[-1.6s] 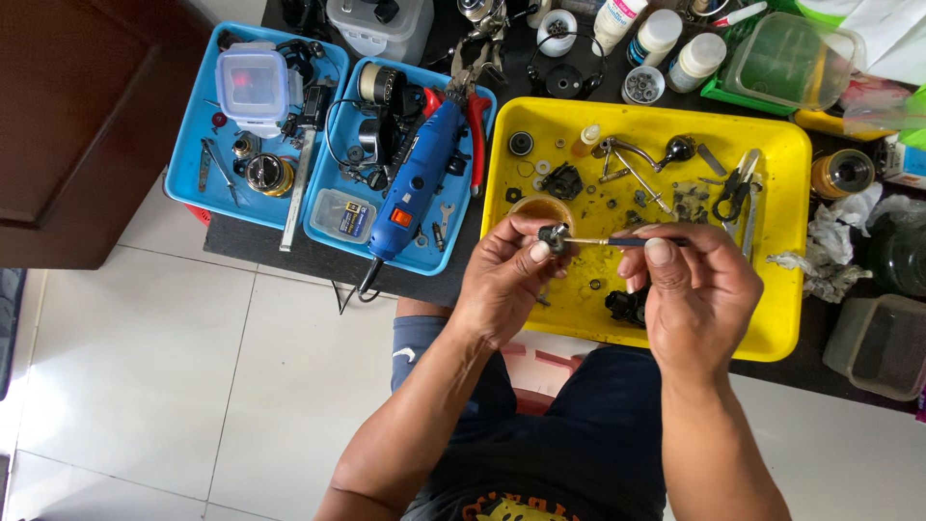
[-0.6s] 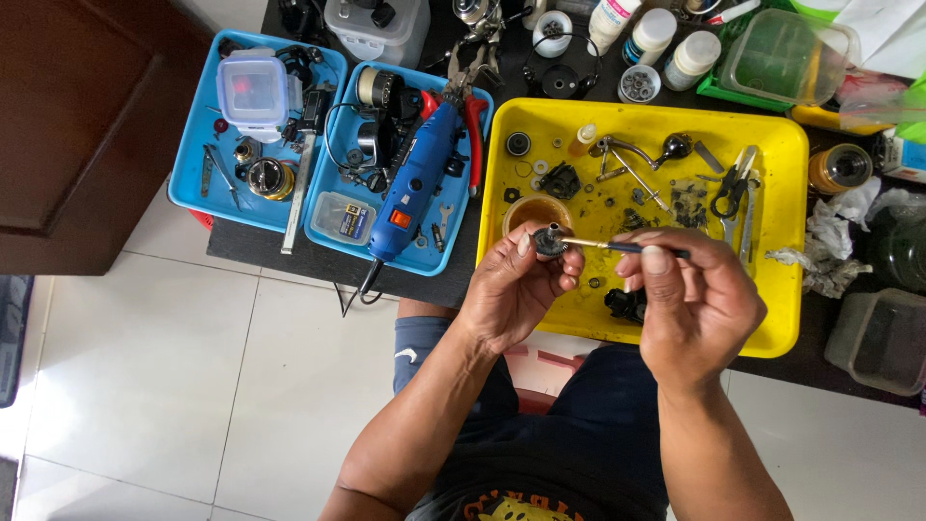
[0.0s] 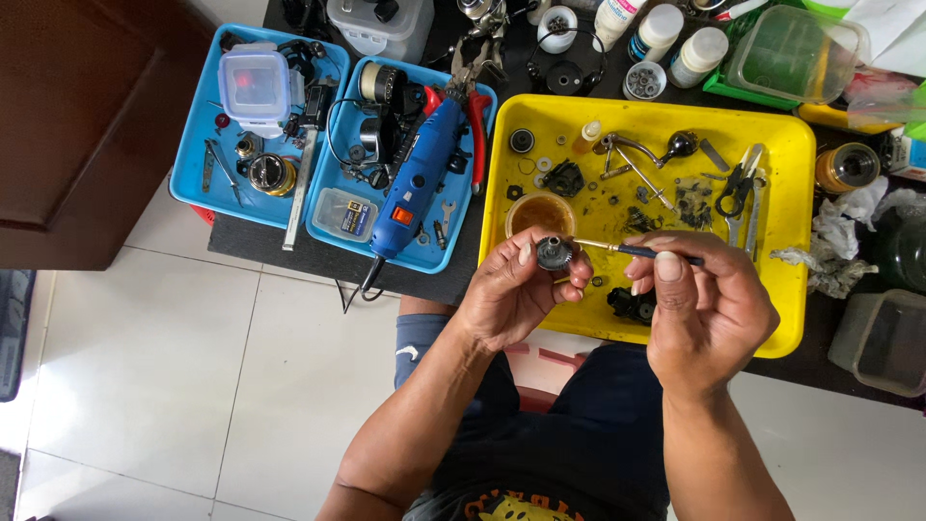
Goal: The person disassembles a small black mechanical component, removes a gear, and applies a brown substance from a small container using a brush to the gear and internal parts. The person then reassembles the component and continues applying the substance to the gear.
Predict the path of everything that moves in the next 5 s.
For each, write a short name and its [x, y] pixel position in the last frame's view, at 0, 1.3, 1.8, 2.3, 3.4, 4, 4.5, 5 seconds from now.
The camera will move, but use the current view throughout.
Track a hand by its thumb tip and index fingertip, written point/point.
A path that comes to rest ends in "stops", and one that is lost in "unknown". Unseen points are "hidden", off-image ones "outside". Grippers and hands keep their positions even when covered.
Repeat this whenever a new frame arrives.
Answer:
small round metal gear with shaft: [554, 253] [548, 265] [547, 267] [544, 262] [546, 264] [480, 232] [506, 228] [542, 236]
thin dark-handled paintbrush: [634, 250] [642, 275] [636, 272] [623, 268] [615, 272] [561, 220] [597, 212] [614, 231]
left hand: [533, 251]/[560, 255] [558, 286]/[551, 249] [560, 289]/[548, 248] [530, 273]/[552, 244] [523, 263]/[565, 250] [478, 243]/[471, 216] [501, 233]/[500, 222] [525, 228]/[526, 239]
right hand: [669, 256]/[657, 245] [681, 287]/[673, 273] [674, 283]/[662, 275] [660, 286]/[650, 272] [653, 290]/[641, 275] [560, 217]/[560, 213] [614, 206]/[607, 204] [643, 234]/[635, 221]

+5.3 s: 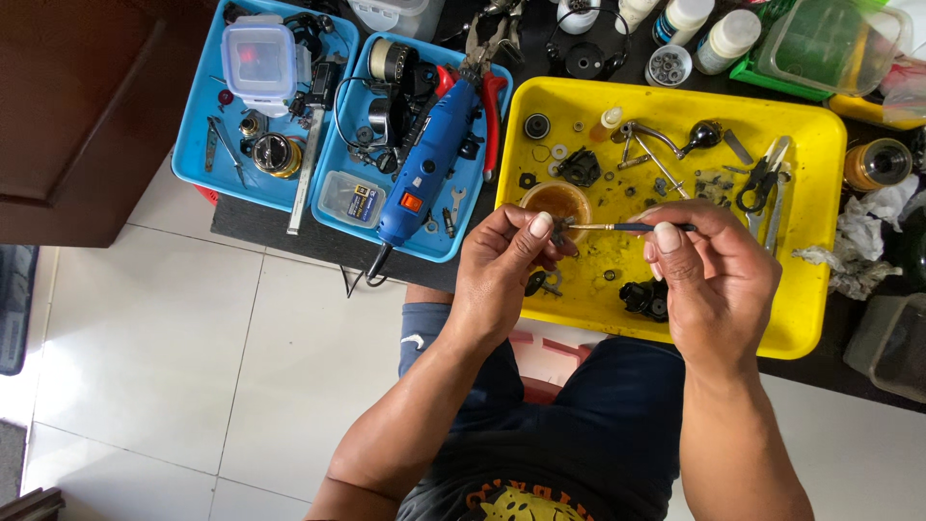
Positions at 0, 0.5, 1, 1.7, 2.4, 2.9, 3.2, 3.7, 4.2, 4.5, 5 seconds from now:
small round metal gear with shaft: [558, 229] [557, 229] [557, 229] [559, 233] [563, 241] [561, 241] [561, 246] [562, 260] [556, 241] [559, 230] [560, 234]
thin dark-handled paintbrush: [628, 226] [628, 229] [624, 229] [647, 228] [649, 236] [650, 246] [658, 244] [661, 243] [666, 241] [644, 241] [616, 247]
left hand: [543, 220]/[542, 234] [539, 217]/[538, 235] [547, 228]/[545, 228] [562, 257]/[559, 213] [555, 259]/[553, 238] [557, 262]/[541, 219] [553, 267]/[540, 225] [551, 280]/[536, 233] [541, 256]/[538, 227] [541, 241]/[547, 211] [553, 247]/[551, 216]
right hand: [662, 233]/[655, 220] [663, 235]/[653, 224] [657, 241]/[649, 223] [685, 235]/[674, 218] [690, 245]/[676, 231] [692, 257]/[676, 250] [706, 248]/[690, 229] [706, 237]/[688, 225] [713, 249]/[699, 233] [679, 249]/[670, 238] [638, 255]/[632, 243]

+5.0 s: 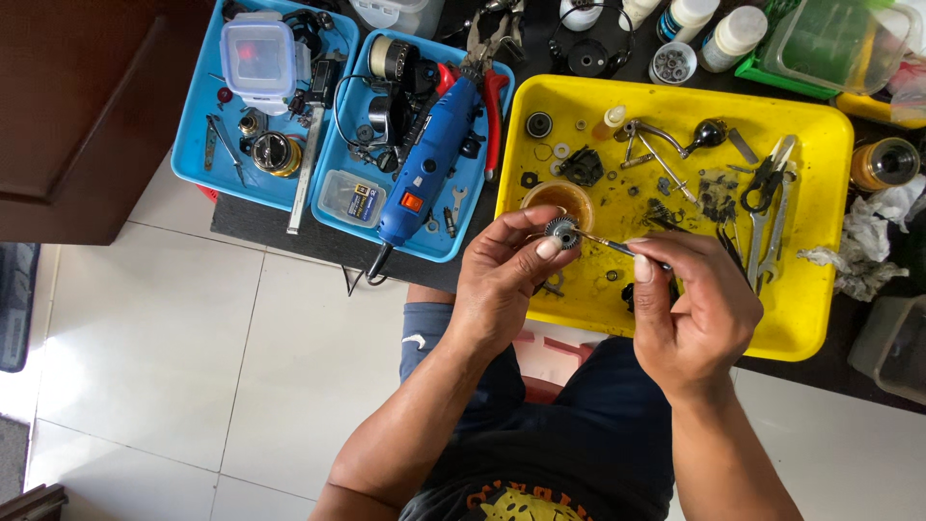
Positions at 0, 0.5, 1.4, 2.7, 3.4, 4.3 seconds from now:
small round metal gear with shaft: [563, 234] [538, 218] [536, 222] [556, 228] [558, 226] [548, 222]
thin dark-handled paintbrush: [621, 249] [630, 220] [639, 211] [635, 234] [640, 235] [630, 235]
left hand: [555, 248]/[554, 216] [544, 234]/[529, 199] [535, 232]/[506, 182] [551, 242]/[528, 197] [543, 235]/[532, 204] [531, 227]/[521, 200]
right hand: [643, 257]/[636, 244] [655, 221]/[643, 206] [666, 200]/[648, 199] [669, 239]/[658, 226] [677, 243]/[665, 230] [655, 253]/[656, 238]

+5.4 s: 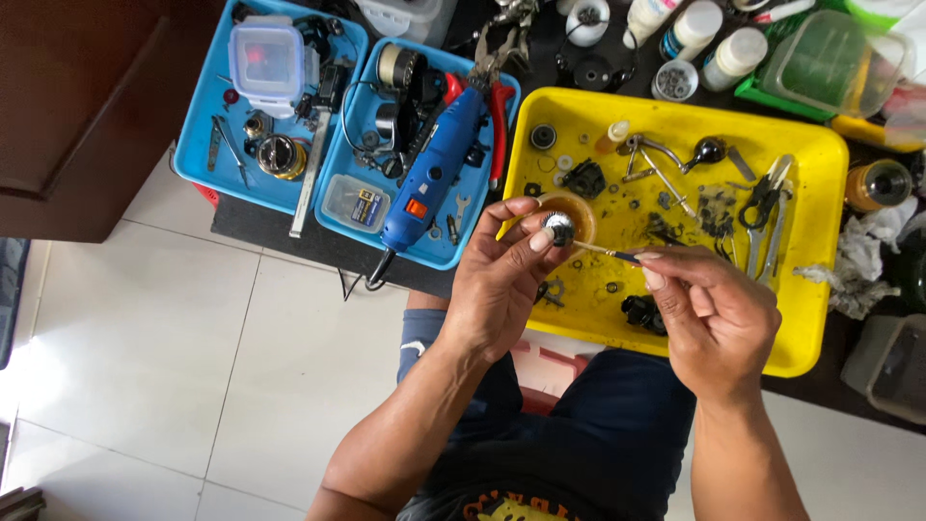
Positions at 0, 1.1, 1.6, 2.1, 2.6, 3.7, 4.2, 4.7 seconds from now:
small round metal gear with shaft: [558, 229] [528, 219] [526, 220] [553, 230] stops
thin dark-handled paintbrush: [627, 256] [596, 219] [600, 224] [632, 230] [627, 224] [627, 242] [619, 250] [629, 224]
left hand: [543, 237]/[530, 210] [520, 228]/[498, 195] [518, 226]/[496, 197] [544, 242]/[524, 204] [546, 242]/[527, 207] [540, 239]/[522, 203] [535, 236]/[521, 205] [539, 244]/[523, 207]
right hand: [652, 273]/[651, 268] [614, 224]/[597, 220] [619, 225]/[610, 221] [655, 236]/[651, 221] [646, 233]/[648, 215] [652, 250]/[651, 240] [639, 261]/[639, 251] [652, 229]/[653, 224]

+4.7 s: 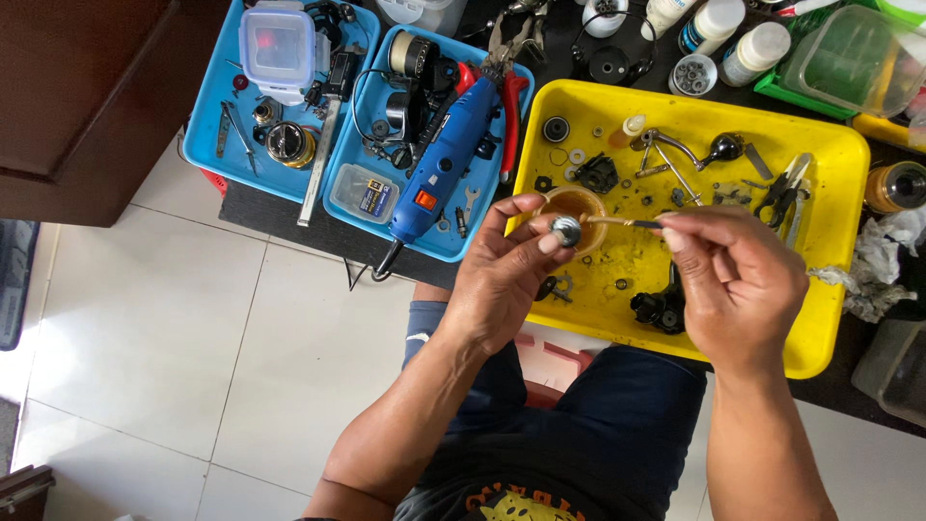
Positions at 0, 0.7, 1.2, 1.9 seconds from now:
small round metal gear with shaft: [566, 230] [538, 216] [561, 229] [568, 239]
thin dark-handled paintbrush: [645, 224] [603, 223] [651, 238] [639, 228]
left hand: [552, 243]/[536, 204] [531, 224]/[506, 190] [552, 237]/[532, 202] [564, 256]/[538, 205]
right hand: [668, 230]/[670, 225] [613, 228]/[602, 227] [678, 250]/[669, 232] [661, 236]/[655, 223]

